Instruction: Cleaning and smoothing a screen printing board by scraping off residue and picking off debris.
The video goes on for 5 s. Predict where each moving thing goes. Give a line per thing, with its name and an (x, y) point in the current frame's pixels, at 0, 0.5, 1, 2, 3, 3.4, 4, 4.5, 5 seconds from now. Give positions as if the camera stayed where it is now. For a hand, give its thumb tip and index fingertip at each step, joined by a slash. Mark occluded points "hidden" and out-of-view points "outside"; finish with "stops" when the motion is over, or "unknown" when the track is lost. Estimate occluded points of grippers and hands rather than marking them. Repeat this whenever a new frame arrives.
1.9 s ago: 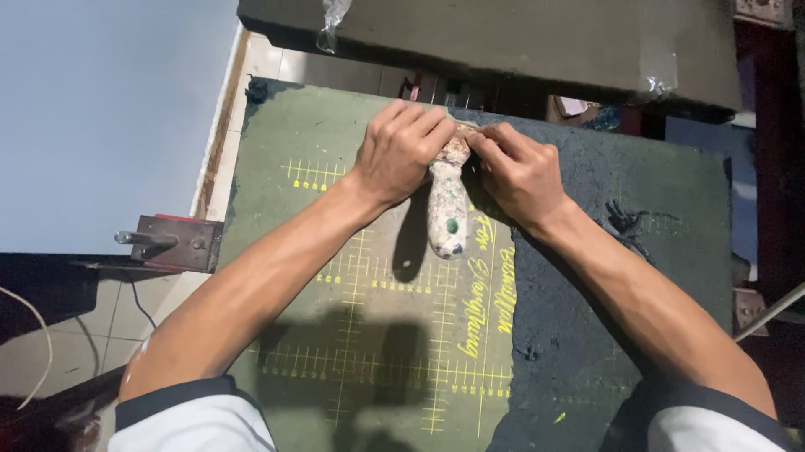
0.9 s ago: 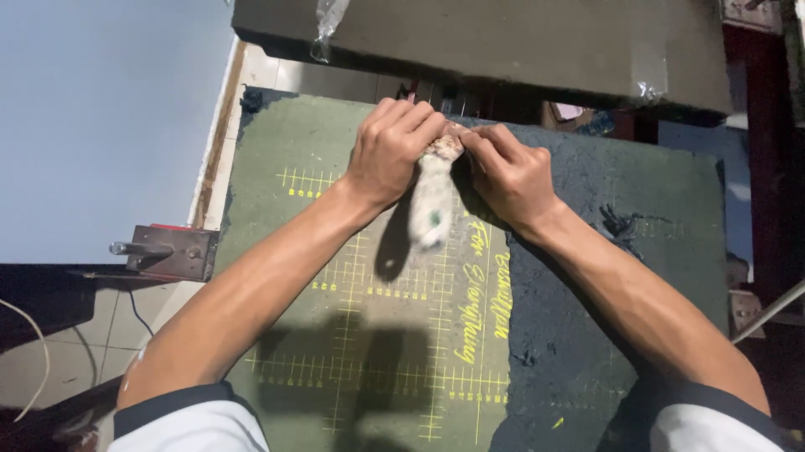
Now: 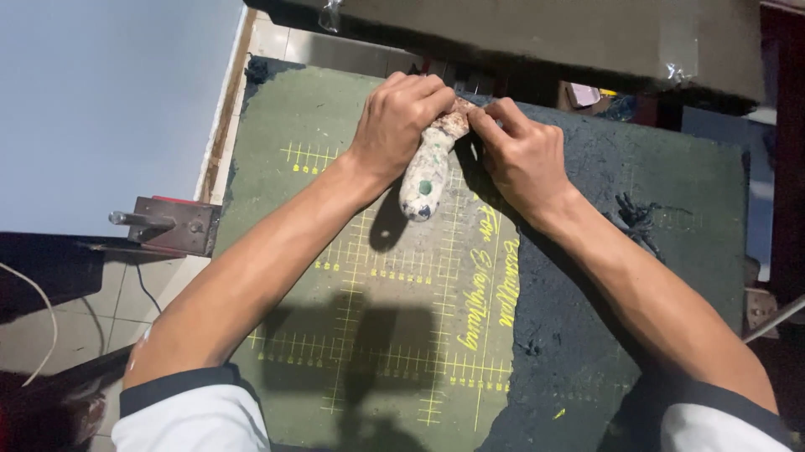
paint-stained scraper with white handle: (433, 153) (429, 155) (430, 144) (427, 142) (423, 135) (414, 134) (417, 128) (420, 135) (422, 137)
left hand: (444, 101)/(438, 114) (452, 110)/(441, 119) (459, 105)/(445, 110) (460, 110)/(449, 110) (455, 103)/(448, 107) (464, 109)/(451, 105) (459, 97)/(448, 102) (458, 98)/(448, 104) (462, 99)/(455, 92)
right hand: (499, 126)/(474, 116) (494, 135)/(470, 120) (489, 126)/(473, 115) (489, 127)/(474, 114) (486, 126)/(469, 113) (489, 128)/(466, 116) (483, 122)/(470, 107) (486, 127)/(464, 112) (490, 117)/(471, 108)

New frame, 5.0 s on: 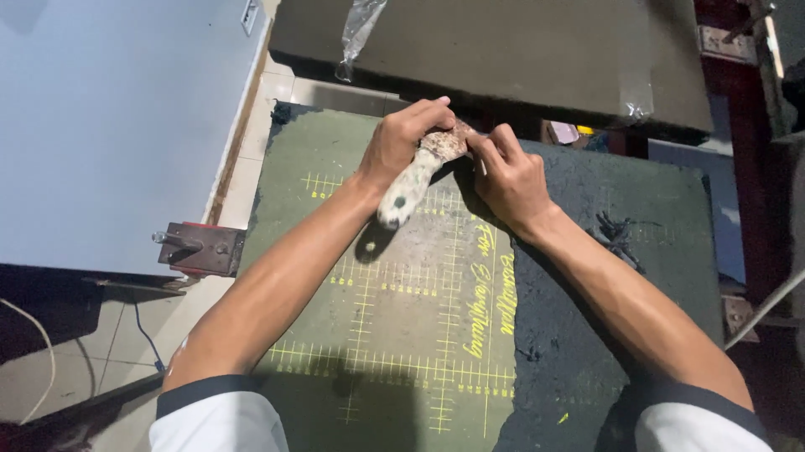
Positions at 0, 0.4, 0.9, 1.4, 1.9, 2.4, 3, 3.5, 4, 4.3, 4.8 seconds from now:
paint-stained scraper with white handle: (424, 166) (479, 157) (610, 134) (542, 197) (527, 205) (594, 158) (504, 300) (422, 388) (415, 425) outside outside
left hand: (457, 133)/(451, 127) (441, 139)/(458, 138) (443, 137)/(453, 133) (434, 124)/(443, 130) (440, 106)/(451, 103) (461, 285)/(457, 280) outside/(436, 400) (469, 427)/(445, 434) (439, 429)/(467, 423) (460, 434)/(472, 439) (462, 443)/(473, 447)
right hand: (482, 148)/(465, 140) (467, 155)/(468, 144) (524, 120)/(518, 145) (485, 168)/(476, 152) (492, 183)/(501, 138) (518, 142)/(511, 136) (500, 359)/(504, 332) (551, 421)/(528, 373) (532, 355)/(527, 342) (536, 381)/(520, 352) (520, 368)/(525, 359)

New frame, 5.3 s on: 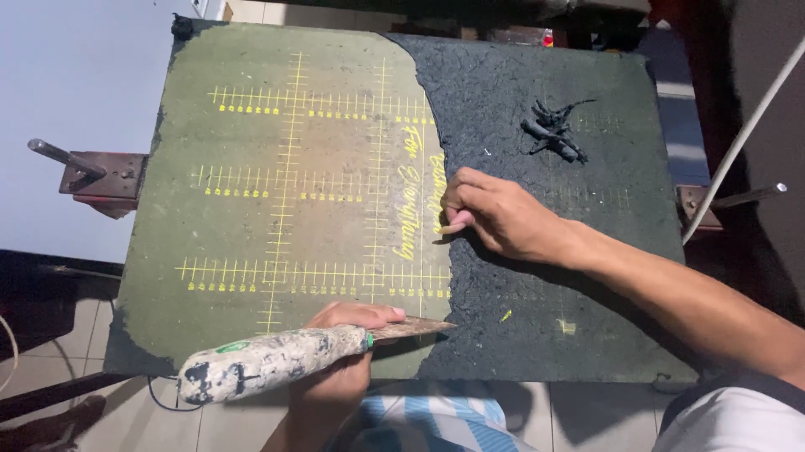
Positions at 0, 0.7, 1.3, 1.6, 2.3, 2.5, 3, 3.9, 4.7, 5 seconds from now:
left hand: (370, 321)/(385, 326) (371, 331)/(387, 333) (398, 353)/(386, 331) (386, 329)/(387, 330) (356, 322)/(386, 325) (370, 320)/(390, 323) (369, 321)/(385, 328) (362, 323)/(385, 329) (364, 327)/(386, 330) (376, 335)/(386, 327)
right hand: (452, 213)/(455, 219) (482, 182)/(481, 170) (466, 213)/(454, 179) (459, 234)/(451, 213) (445, 216)/(452, 214) (447, 201)/(455, 206) (447, 240)/(444, 200) (440, 235)/(440, 209) (482, 161)/(475, 148) (482, 157)/(491, 157)

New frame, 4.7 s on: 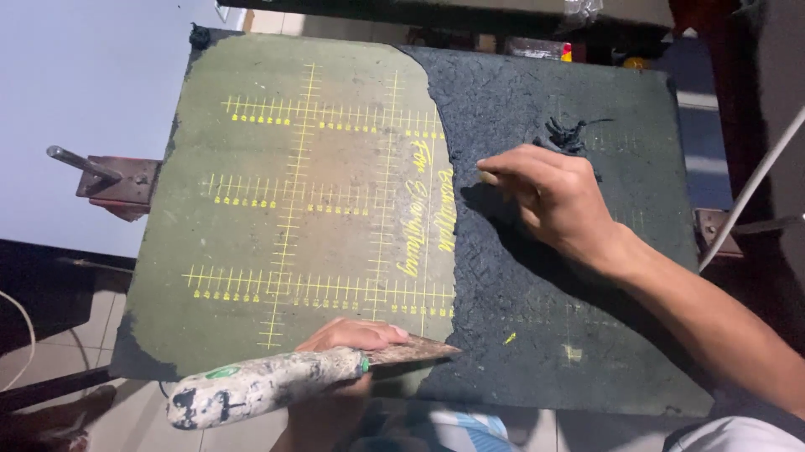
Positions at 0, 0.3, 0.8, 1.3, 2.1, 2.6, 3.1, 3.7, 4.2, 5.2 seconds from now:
paint-stained scraper with white handle: (322, 369) (319, 371) (317, 371) (315, 368) (322, 373) (320, 374) (318, 374) (306, 377) (296, 370) (330, 392)
left hand: (362, 348)/(385, 350) (374, 357)/(385, 348) (375, 358)/(384, 350) (349, 345)/(385, 349) (376, 363)/(384, 345) (366, 359)/(383, 346) (354, 352)/(381, 347) (330, 365)/(377, 339) (363, 342)/(364, 343) (358, 382)/(390, 344)
right hand: (491, 181)/(484, 168) (491, 177)/(500, 177) (510, 239)/(501, 225) (582, 127)/(582, 125) (477, 179)/(486, 157) (445, 158)/(468, 155) (472, 171)/(436, 160) (477, 221)/(470, 202) (457, 270)/(478, 251) (437, 371)/(430, 337)

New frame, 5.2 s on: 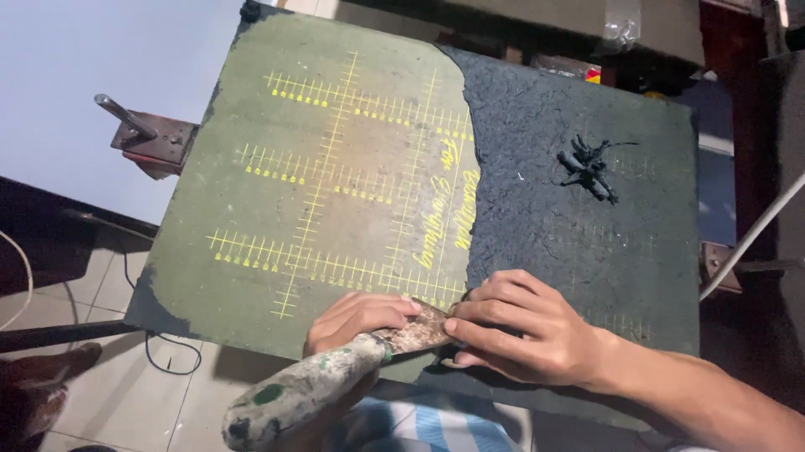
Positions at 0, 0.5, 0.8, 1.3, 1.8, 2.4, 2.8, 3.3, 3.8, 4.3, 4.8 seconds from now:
paint-stained scraper with white handle: (352, 362) (314, 396) (287, 392) (296, 368) (292, 366) (296, 364) (304, 360) (307, 363) (317, 365) (314, 358) (331, 281)
small clump of dark residue: (250, 11) (250, 11) (250, 11) (249, 6) outside (533, 81) (587, 154) (585, 157) hidden hidden hidden
left hand: (384, 355)/(410, 326) (345, 410)/(391, 347) (320, 385)/(361, 335) (316, 351)/(361, 319) (338, 330)/(360, 319) (355, 318)/(370, 319) (361, 320)/(376, 316) (366, 318)/(379, 319) (374, 327)/(387, 324) (374, 320)/(389, 323) (406, 305)/(418, 268)
right hand: (453, 358)/(450, 325) (395, 187)/(384, 172) (235, 25)/outside (241, 10)/(258, 14) outside/(283, 1) (527, 81)/(526, 84) (596, 155)/(599, 148) (581, 173)/(594, 155) (632, 139)/(630, 124) (592, 179)/(656, 87) (478, 307)/(459, 242)

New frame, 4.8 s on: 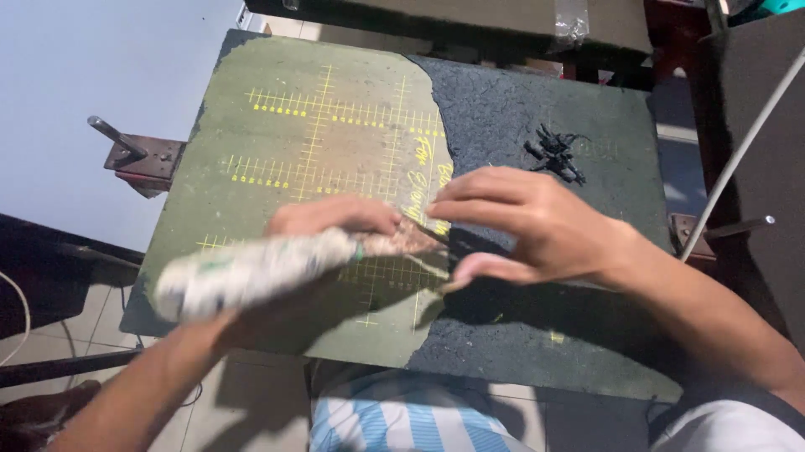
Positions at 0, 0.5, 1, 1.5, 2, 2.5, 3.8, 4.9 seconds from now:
paint-stained scraper with white handle: (314, 255) (355, 123) (365, 56) (348, 42) (349, 61) (361, 37) (348, 27) (367, 31)
left hand: (384, 271)/(396, 241) (422, 159)/(409, 141) (413, 71)/(400, 57) (376, 52)/(396, 48) (391, 67)/(390, 52) (397, 43)/(401, 46) (375, 40)/(398, 38) (384, 38)/(405, 39)
right hand: (456, 276)/(433, 218) (430, 188)/(436, 153) (435, 79)/(433, 80) (410, 67)/(412, 66) (410, 73)/(416, 76) (413, 68)/(422, 76) (420, 63)/(415, 57) (416, 58)/(416, 60)

